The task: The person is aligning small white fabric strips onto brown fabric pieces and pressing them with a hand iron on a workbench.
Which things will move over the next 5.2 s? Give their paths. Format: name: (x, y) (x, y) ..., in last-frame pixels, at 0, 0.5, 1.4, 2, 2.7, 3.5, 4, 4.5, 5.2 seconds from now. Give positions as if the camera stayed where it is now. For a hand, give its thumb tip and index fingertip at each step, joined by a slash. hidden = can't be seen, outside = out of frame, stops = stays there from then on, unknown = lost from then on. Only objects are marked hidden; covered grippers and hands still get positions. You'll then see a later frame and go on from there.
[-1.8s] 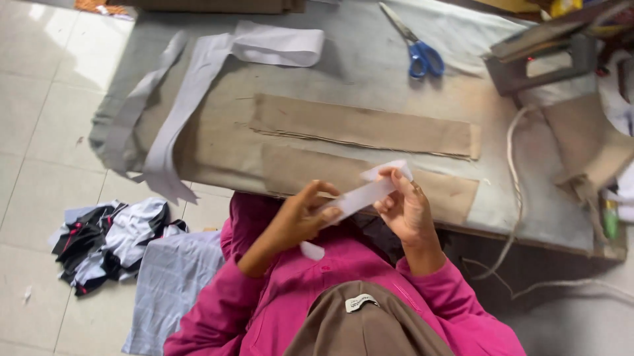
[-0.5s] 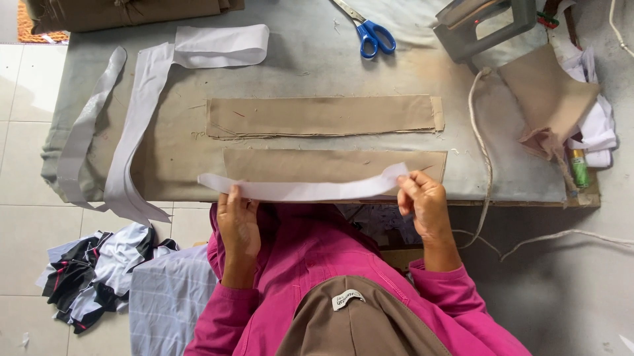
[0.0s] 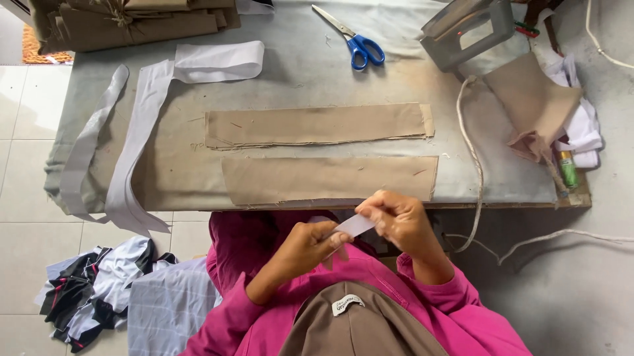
narrow white fabric strip: (352, 226) (326, 148) (323, 120) (318, 120) stops
left hand: (344, 238)/(347, 240) (235, 164)/(240, 163) (290, 147)/(273, 127) stops
right hand: (360, 211)/(358, 211) (429, 135)/(427, 131) (417, 120)/(415, 111) (422, 122)/(424, 112) (423, 129)/(420, 124) (410, 137)/(412, 125) (433, 135)/(433, 124) (451, 91)/(450, 86) (424, 119)/(425, 118)

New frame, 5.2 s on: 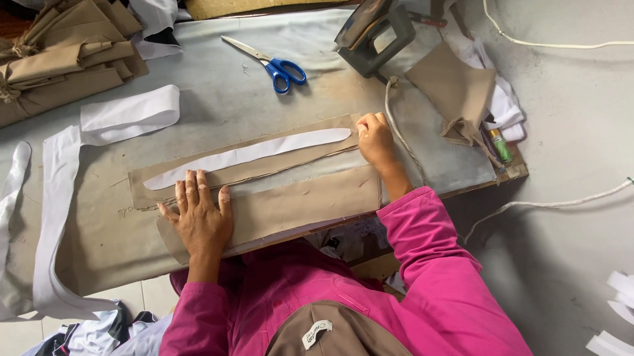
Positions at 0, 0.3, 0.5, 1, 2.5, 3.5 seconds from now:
narrow white fabric strip: (248, 152) (247, 153) (247, 153) (236, 159) (225, 244) (265, 278)
narrow white fabric strip: (8, 203) (8, 203) (8, 203) (8, 203) (8, 203) outside
left hand: (225, 189)/(201, 173) (225, 189)/(200, 173) (226, 190)/(201, 173) (313, 204)/(310, 189) (263, 263)/(269, 258) outside
right hand: (360, 126)/(360, 126) (350, 131)/(353, 127) (351, 130)/(351, 129) (317, 194)/(319, 183) (278, 246)/(278, 256) (324, 242)/(320, 246)

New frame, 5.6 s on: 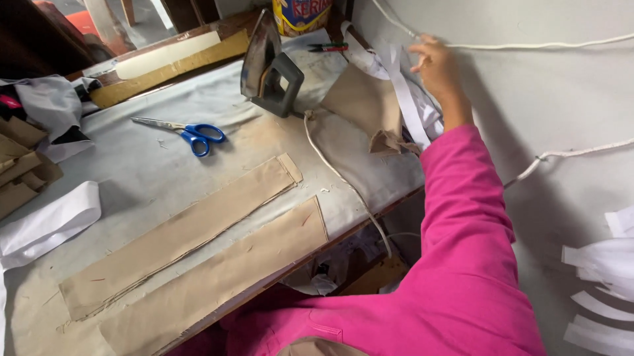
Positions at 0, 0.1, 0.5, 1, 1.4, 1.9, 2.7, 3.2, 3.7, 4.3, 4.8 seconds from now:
narrow white fabric strip: hidden outside (252, 329) (201, 302) (185, 317) outside (175, 243) (180, 234) (179, 234) (173, 235) (196, 218)
right hand: (423, 58)/(408, 51) (414, 74)/(405, 69) (290, 339)/(269, 328) (277, 247)/(273, 247) (267, 296)/(246, 281) (195, 329)/(194, 319) (269, 185)/(270, 184) (270, 177)/(273, 171) (283, 170)/(283, 168) (285, 168)/(284, 167) (284, 163)/(289, 163)

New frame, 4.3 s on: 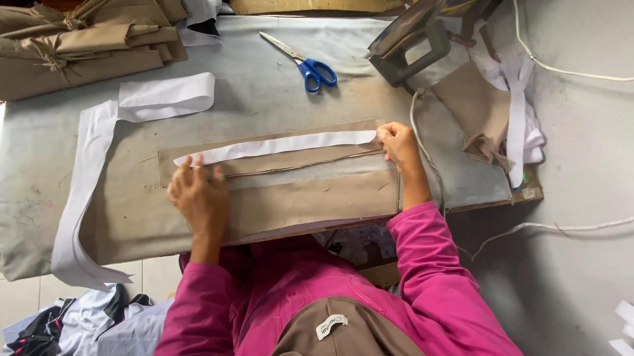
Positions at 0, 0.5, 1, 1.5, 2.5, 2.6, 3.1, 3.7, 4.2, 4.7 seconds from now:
narrow white fabric strip: (277, 145) (281, 144) (280, 146) (282, 144) (275, 146) (275, 146) (275, 147) (278, 146) (312, 143) (312, 143)
hand iron: (410, 47) (410, 47) (410, 47) (410, 47) (410, 47) (410, 47) (410, 47) (410, 47) (415, 39) (370, 97)
left hand: (213, 174)/(200, 156) (150, 165)/(147, 167) (177, 166)/(163, 165) (182, 162)/(174, 165) (262, 178)/(243, 158) (271, 179)/(254, 159) (266, 178)/(248, 157) (244, 173)/(227, 155) (239, 171)/(228, 154) (236, 175)/(226, 153)
right hand: (381, 131)/(379, 130) (377, 128)/(379, 130) (378, 129)/(381, 130) (377, 129)/(380, 129) (405, 116)/(408, 115) (410, 115)/(410, 113) (347, 165)/(348, 141) (353, 164)/(352, 139) (416, 51)/(434, 47) (350, 90)/(362, 75)

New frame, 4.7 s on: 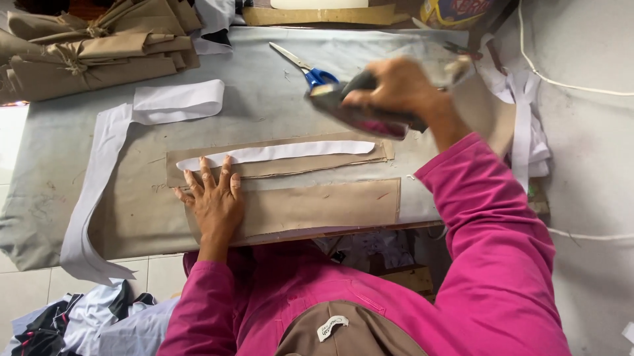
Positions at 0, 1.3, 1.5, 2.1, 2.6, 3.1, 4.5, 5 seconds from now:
hand iron: (367, 107) (299, 152) (273, 158) (206, 164) (201, 165) (197, 167) (191, 170) (206, 171)
left hand: (236, 178)/(228, 156) (228, 176)/(214, 161) (219, 178)/(202, 164) (162, 197)/(149, 185) (151, 202)/(148, 194) stops
right hand: (348, 100)/(361, 86) (277, 152)/(292, 132) (252, 158)/(269, 137) (176, 162)/(197, 140) (161, 130)/(198, 142) (167, 125)/(200, 143) (164, 128)/(196, 145) (176, 128)/(211, 141)

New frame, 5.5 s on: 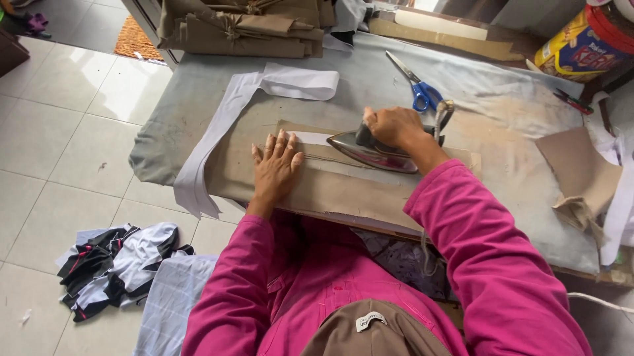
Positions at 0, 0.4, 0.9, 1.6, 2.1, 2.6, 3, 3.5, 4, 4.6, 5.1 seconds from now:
wide folded white fabric strip: (299, 82) (299, 82) (299, 82) (299, 82) (379, 15) (462, 53) stops
hand iron: (379, 148) (391, 148) (435, 151) (455, 151) (455, 151) (455, 151) (452, 156) (462, 166) (403, 149) (342, 138) (316, 135)
left hand: (301, 153)/(294, 135) (302, 152)/(287, 134) (302, 151)/(284, 132) (293, 150)/(279, 132) (288, 147)/(278, 130) (290, 148)/(280, 130) (297, 152)/(289, 135) (298, 152)/(284, 136) (290, 151)/(276, 135) (264, 150)/(263, 134) (258, 148)/(259, 133)
right hand: (365, 113)/(379, 127) (377, 114)/(386, 128) (423, 121)/(427, 136) (345, 92)/(343, 88) (411, 20)/(409, 21) (495, 61)/(486, 66) (435, 145)/(459, 140) (443, 156)/(467, 152) (382, 139)/(403, 133) (318, 129)/(341, 118) (291, 122)/(311, 114)

